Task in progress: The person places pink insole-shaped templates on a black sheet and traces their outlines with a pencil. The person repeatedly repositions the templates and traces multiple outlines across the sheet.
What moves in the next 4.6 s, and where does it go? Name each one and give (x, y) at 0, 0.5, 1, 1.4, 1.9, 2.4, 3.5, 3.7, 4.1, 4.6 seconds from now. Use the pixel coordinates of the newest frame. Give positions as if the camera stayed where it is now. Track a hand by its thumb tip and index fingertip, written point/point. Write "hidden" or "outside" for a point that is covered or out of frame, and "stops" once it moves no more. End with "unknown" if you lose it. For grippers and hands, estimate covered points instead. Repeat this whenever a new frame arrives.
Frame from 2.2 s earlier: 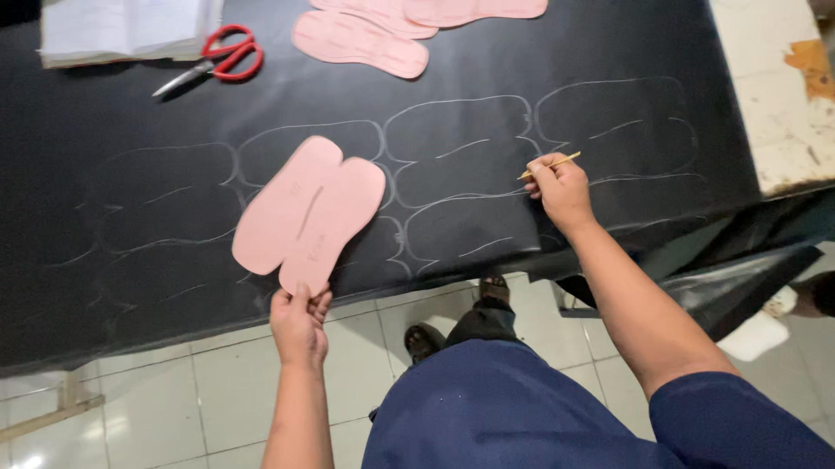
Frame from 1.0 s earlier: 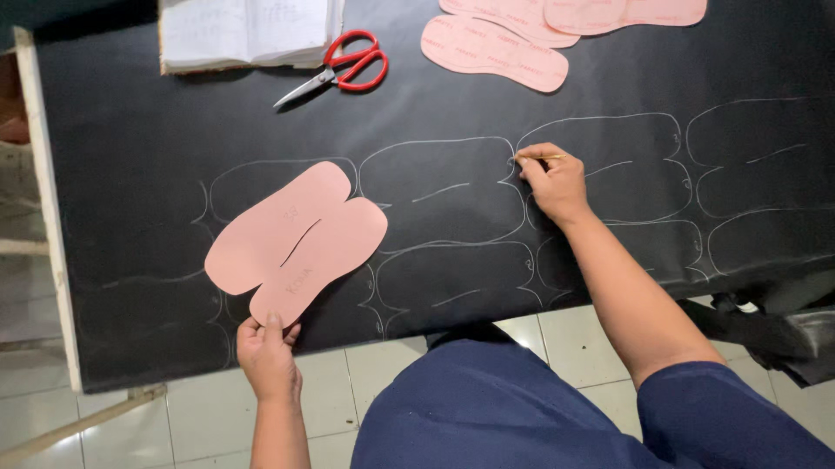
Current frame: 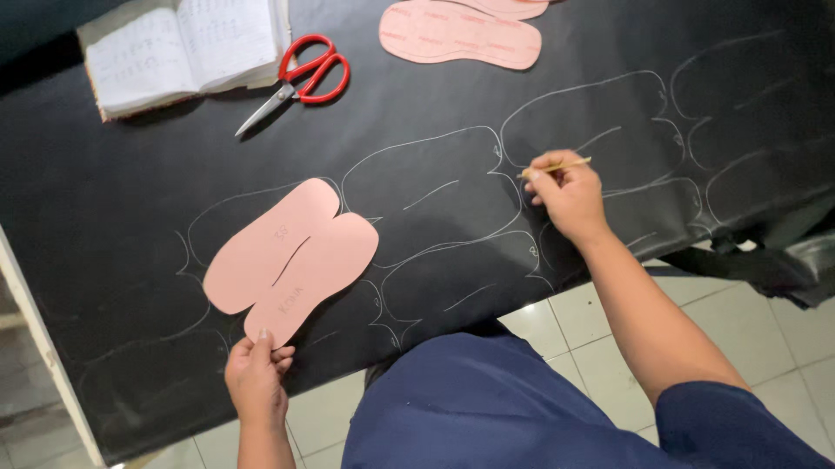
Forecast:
pink double-insole template with handwritten label: (291, 262) (279, 262) (205, 282) (172, 310) (166, 314) (150, 325) (105, 346) stops
thin yellow pencil: (555, 168) (551, 192) (528, 186) (369, 182) (364, 181) (399, 220) (231, 281) (233, 280) (241, 271) (219, 229)
left hand: (263, 330)/(266, 333) (244, 325)/(247, 326) (197, 354)/(200, 353) (171, 375)/(179, 374) (172, 377)/(182, 376) (165, 387)/(175, 382) (118, 412)/(136, 403) stops
right hand: (535, 172)/(537, 166) (529, 192)/(533, 189) (504, 190)/(508, 186) (350, 193)/(354, 186) (350, 187)/(351, 182) (381, 225)/(386, 222) (219, 292)/(220, 286) (224, 289)/(223, 284) (234, 281)/(232, 279) (211, 239)/(208, 234)

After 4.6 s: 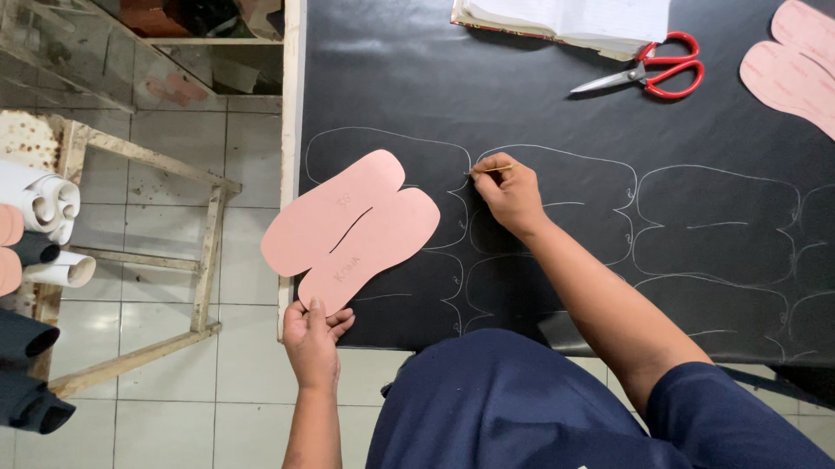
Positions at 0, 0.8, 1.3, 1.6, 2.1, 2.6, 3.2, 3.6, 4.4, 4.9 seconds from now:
pink double-insole template with handwritten label: (350, 231) (367, 220) (367, 220) (367, 220) (367, 220) (367, 220) (367, 220) (387, 195) (415, 176) (617, 161)
thin yellow pencil: (491, 169) (532, 253) (557, 304) (550, 376) (565, 413) (556, 357) hidden hidden (497, 196) (687, 198)
large black sheet: (568, 176) (568, 176) (568, 176) (569, 243) (567, 291) (600, 268) (619, 195) stops
left hand: (313, 300)/(319, 298) (379, 361)/(379, 361) (348, 326)/(329, 298) (357, 315)/(341, 288) (335, 389)/(332, 359) (330, 383)/(326, 360) (291, 330)/(250, 329) (383, 267)/(369, 230) (380, 231)/(363, 194) (465, 265)/(454, 225)
right hand: (477, 175)/(475, 169) (567, 257)/(553, 243) (550, 316)/(554, 287) (547, 382)/(551, 355) (559, 423)/(563, 399) (553, 363)/(559, 343) (548, 254)/(568, 224) (547, 258)/(567, 233) (477, 207)/(477, 213) (668, 208)/(683, 196)

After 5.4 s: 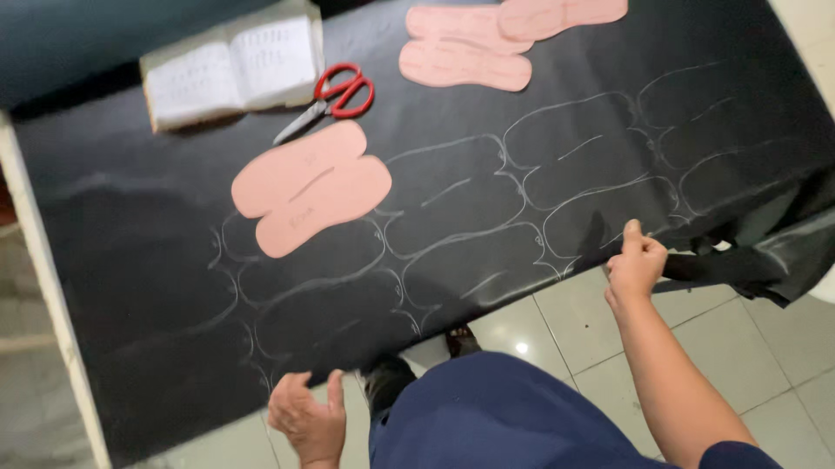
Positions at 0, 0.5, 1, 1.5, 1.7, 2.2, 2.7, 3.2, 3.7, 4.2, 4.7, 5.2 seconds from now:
pink double-insole template with handwritten label: (311, 188) (311, 188) (311, 188) (311, 188) (311, 188) (311, 188) (311, 188) (311, 188) (311, 188) (311, 188) (365, 261) (364, 267)
thin yellow pencil: (494, 207) (571, 225) (644, 242) (663, 267) (664, 274) (595, 300) (499, 159) outside (387, 72) (409, 176) (429, 225) (498, 179)
large black sheet: (424, 189) (430, 180) (432, 194) (429, 200) (437, 202) (403, 181) stops
open notebook: (234, 69) (234, 69) (234, 69) (234, 69) (234, 69) (234, 69) (234, 69) (299, 133) (259, 51) (249, 64) stops
red-handled scissors: (327, 102) (327, 102) (327, 102) (327, 102) (327, 102) (327, 102) (327, 102) (327, 102) (327, 102) (383, 178) (400, 131) (400, 131)
long blue-gray material roll: (117, 36) (117, 36) (117, 36) (117, 36) (117, 36) (117, 36) (117, 36) (282, 7) outside stops
left hand: (342, 376)/(303, 371) (325, 355)/(353, 358) (319, 360)/(339, 372) (350, 388)/(368, 399) (365, 393)/(383, 406) (368, 391)/(382, 407) (344, 269)/(331, 249) (306, 201)/(292, 167) (287, 115)/(265, 84) (309, 212)/(269, 189) (363, 313)/(316, 299) (346, 314)/(299, 303)
right hand: (636, 221)/(631, 248) (619, 226)/(609, 246) (615, 237)/(623, 248) (634, 265)/(640, 271) (636, 275)/(639, 280) (591, 297)/(593, 306) (396, 133)/(388, 103) outside (386, 40)/(391, 28) (410, 178)/(403, 158) (416, 237)/(420, 234) (420, 260)/(416, 256)

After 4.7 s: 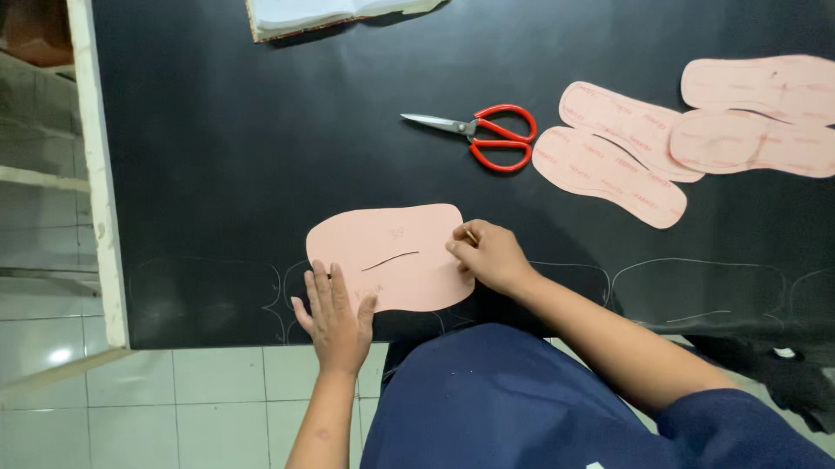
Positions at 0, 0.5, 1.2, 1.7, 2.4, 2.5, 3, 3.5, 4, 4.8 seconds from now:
pink double-insole template with handwritten label: (390, 259) (388, 261) outside stops
pink double-insole template with red print on one side: (759, 115) (759, 115) (759, 115) (759, 115) (312, 179) (292, 171) (257, 181) (300, 175) (255, 190) (224, 198)
thin yellow pencil: (470, 236) (562, 214) (706, 181) (573, 182) (404, 183) (380, 181) (309, 198) (374, 205) (347, 212) (340, 212)
left hand: (372, 298)/(332, 268) (356, 291)/(315, 266) (355, 288)/(314, 266) (367, 287)/(337, 257) (194, 244)/(173, 216) (193, 247)/(171, 219) (202, 246)/(176, 217) (195, 240)/(177, 213) (187, 242)/(178, 220) (187, 247)/(176, 222)
right hand: (451, 245)/(456, 240) (446, 270)/(444, 261) (662, 191)/(700, 187) (632, 139)/(669, 126) (378, 191)/(388, 191) (359, 183)/(365, 177) (285, 213)/(312, 187) (339, 224)/(384, 204) (317, 219)/(340, 209) (311, 219)/(332, 209)

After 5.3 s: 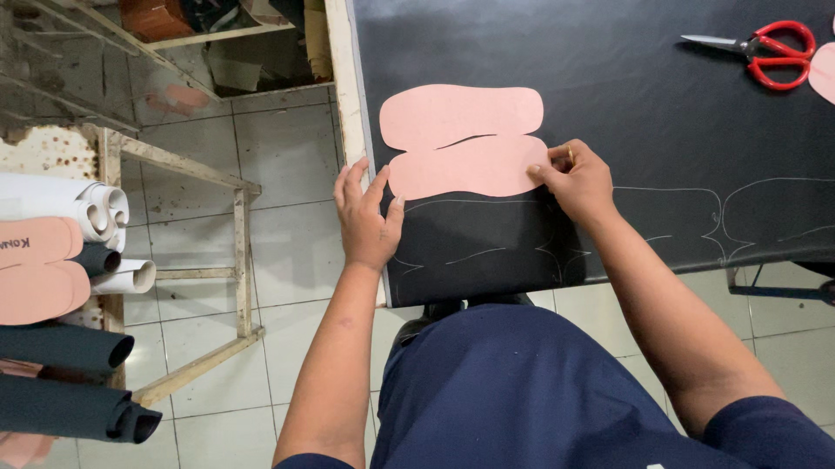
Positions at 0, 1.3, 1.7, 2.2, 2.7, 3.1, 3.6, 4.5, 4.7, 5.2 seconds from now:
thin yellow pencil: (570, 156) (565, 159) (556, 158) (545, 160) (534, 162) (525, 164) (499, 139) (506, 131) (497, 146) (480, 173)
left hand: (401, 202)/(388, 173) (398, 201)/(387, 177) (397, 202)/(386, 178) (405, 176)/(398, 148) (478, 207)/(483, 175) (495, 207)/(487, 176) (499, 216)/(499, 166) (511, 212)/(507, 174) (540, 214)/(527, 172) (553, 221)/(532, 184)
right hand: (532, 167)/(550, 162) (531, 166)/(547, 163) (530, 166)/(548, 160) (526, 162)/(549, 151) (520, 166)/(545, 153) (513, 173)/(538, 156) (496, 140)/(494, 144) (502, 134)/(507, 138) (495, 158)/(492, 136) (476, 181)/(472, 180)

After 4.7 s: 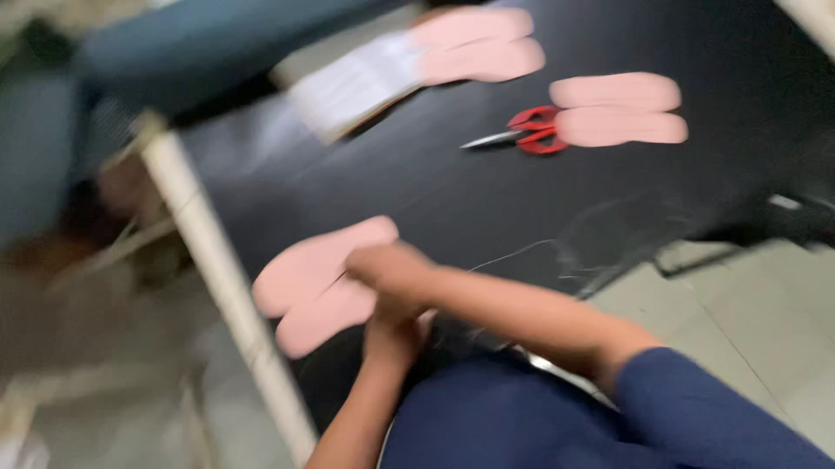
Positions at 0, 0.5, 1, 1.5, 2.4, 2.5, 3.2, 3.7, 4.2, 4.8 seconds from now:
thin yellow pencil: (361, 282) (358, 308) (320, 337) (273, 313) (317, 233) (351, 221) (388, 253) (416, 288) (369, 298) (324, 290)
left hand: (430, 314)/(406, 283) (442, 315)/(415, 291) (425, 300)/(406, 274) (431, 317)/(411, 290) (419, 320)/(391, 291) (417, 318)/(392, 290) (380, 302)/(391, 295) (363, 269)/(382, 280) (360, 287)/(375, 285) (376, 319)/(373, 306)
right hand: (362, 293)/(353, 278) (357, 316)/(355, 315) (320, 337)/(319, 336) (270, 319)/(274, 316) (309, 233)/(315, 229) (348, 223)/(351, 219) (383, 256)/(382, 251) (412, 291)/(415, 286) (366, 301)/(364, 300) (322, 287)/(323, 284)

